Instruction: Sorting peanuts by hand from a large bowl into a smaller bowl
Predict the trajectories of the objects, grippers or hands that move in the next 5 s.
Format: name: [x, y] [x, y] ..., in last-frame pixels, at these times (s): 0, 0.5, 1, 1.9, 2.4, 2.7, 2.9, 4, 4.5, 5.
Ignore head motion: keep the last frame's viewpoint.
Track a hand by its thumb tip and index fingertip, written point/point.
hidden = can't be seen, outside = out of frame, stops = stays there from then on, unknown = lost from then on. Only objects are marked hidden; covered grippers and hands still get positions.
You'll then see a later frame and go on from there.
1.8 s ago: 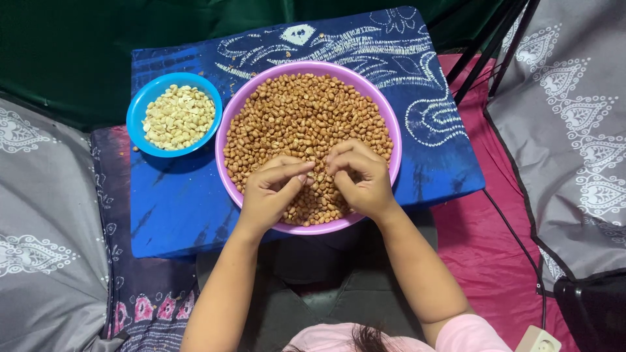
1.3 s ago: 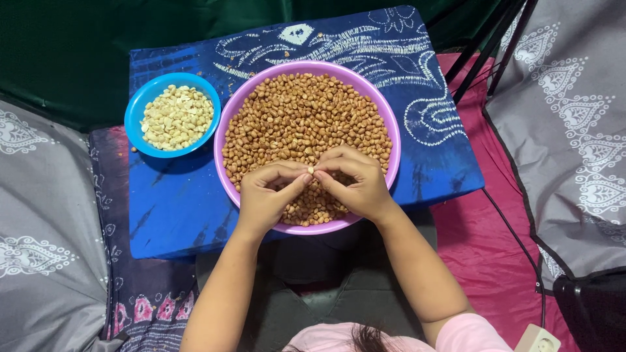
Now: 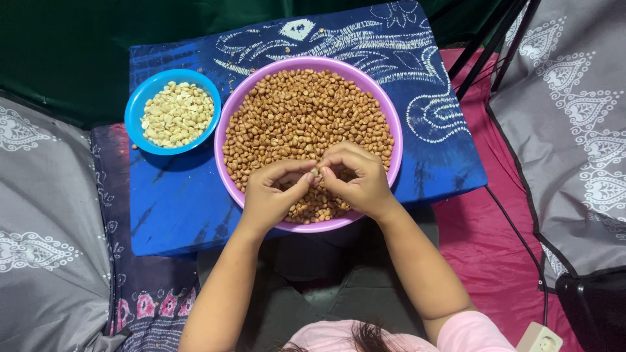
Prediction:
right hand: [320, 165]/[322, 168] [310, 176]/[315, 166] [321, 161]/[316, 163] [321, 160]/[314, 166] [314, 172]/[315, 173] [317, 169]/[317, 173] [316, 171]/[316, 174] [326, 163]/[327, 170] [317, 166]/[318, 166] [316, 171]/[318, 171]

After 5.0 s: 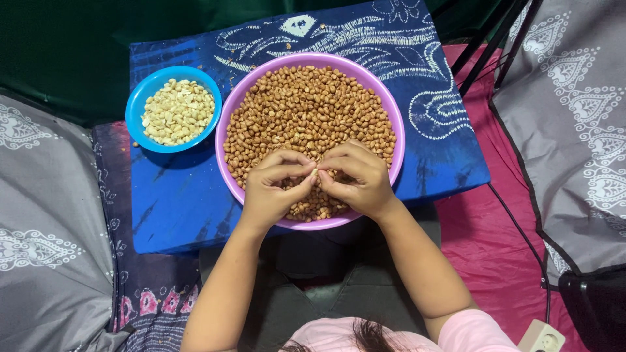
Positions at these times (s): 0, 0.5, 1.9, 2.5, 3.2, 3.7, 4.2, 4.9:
right hand: [317, 168]/[319, 169] [319, 167]/[321, 172] [315, 167]/[316, 163] [325, 158]/[320, 157] [318, 166]/[315, 167] [321, 163]/[318, 165] [316, 171]/[318, 163] [321, 168]/[325, 171]

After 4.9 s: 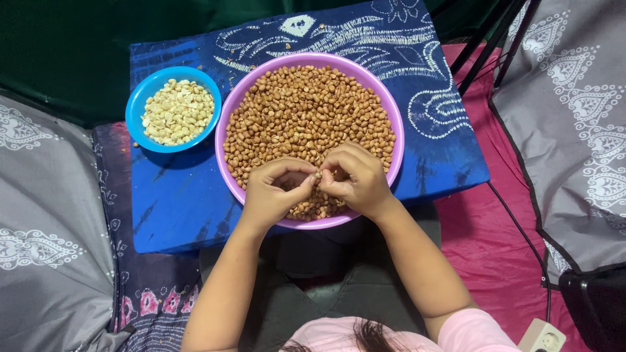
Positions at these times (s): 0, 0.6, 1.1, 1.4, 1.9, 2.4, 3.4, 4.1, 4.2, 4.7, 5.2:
pale partly peeled peanut: [318, 175] [312, 172] [307, 166] [311, 169] stops
left hand: [315, 180]/[314, 169] [311, 174]/[312, 165] [309, 170]/[307, 157] [312, 173]/[311, 163] [315, 172]/[314, 162] [315, 172]/[314, 159] [315, 173]/[313, 165] [315, 176]/[313, 166] [316, 177]/[314, 167] [314, 178]/[316, 169] [311, 174]/[311, 164]

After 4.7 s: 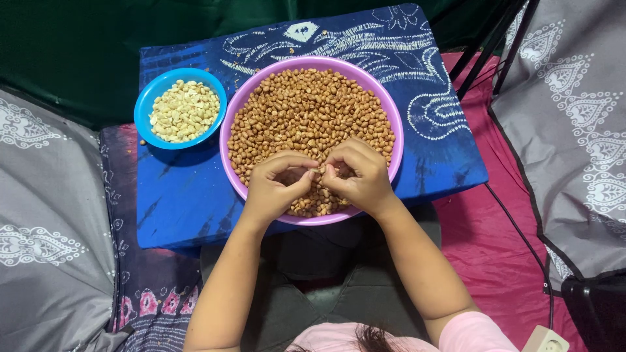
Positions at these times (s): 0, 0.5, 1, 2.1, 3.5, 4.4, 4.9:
pale partly peeled peanut: [315, 170] [314, 166] [315, 171] [315, 164] [319, 167] [282, 151] hidden
left hand: [314, 174]/[317, 165] [311, 171]/[312, 161] [317, 172]/[316, 165] [310, 167]/[312, 158] [317, 172]/[318, 163] [278, 157]/[278, 149] [280, 148]/[283, 143]
right hand: [325, 161]/[327, 167] [319, 164]/[320, 164] [317, 169]/[319, 171] [323, 157]/[322, 153] [315, 170]/[318, 166] [298, 153]/[295, 143] [296, 142]/[291, 137]

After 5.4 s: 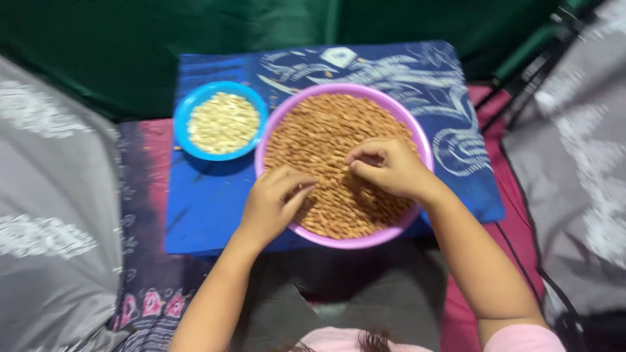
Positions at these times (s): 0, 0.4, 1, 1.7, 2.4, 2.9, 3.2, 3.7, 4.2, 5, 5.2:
left hand: [312, 188]/[318, 180] [317, 185]/[315, 176] [322, 187]/[321, 179] [325, 174]/[327, 170] [322, 171]/[327, 168] [322, 169]/[321, 174] [314, 167]/[316, 161] [327, 178]/[327, 170] [325, 180]/[328, 174] [326, 184]/[326, 175] [326, 183]/[323, 177]
right hand: [353, 168]/[347, 165] [347, 193]/[342, 176] [353, 197]/[347, 185] [329, 173]/[326, 163] [326, 174]/[323, 168] [327, 174]/[320, 170] [324, 172]/[324, 168] [329, 174]/[328, 173] [328, 172]/[329, 177] [332, 172]/[331, 176] [327, 177]/[328, 175]

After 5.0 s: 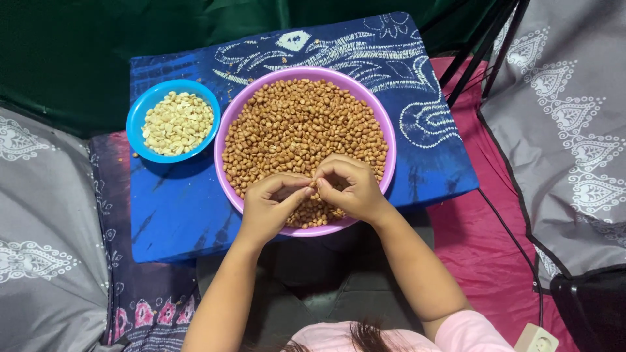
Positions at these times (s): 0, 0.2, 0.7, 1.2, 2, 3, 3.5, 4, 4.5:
left hand: [311, 190]/[310, 181] [311, 189]/[307, 183] [313, 191]/[312, 184] [311, 189]/[312, 186] [307, 185]/[307, 175] stops

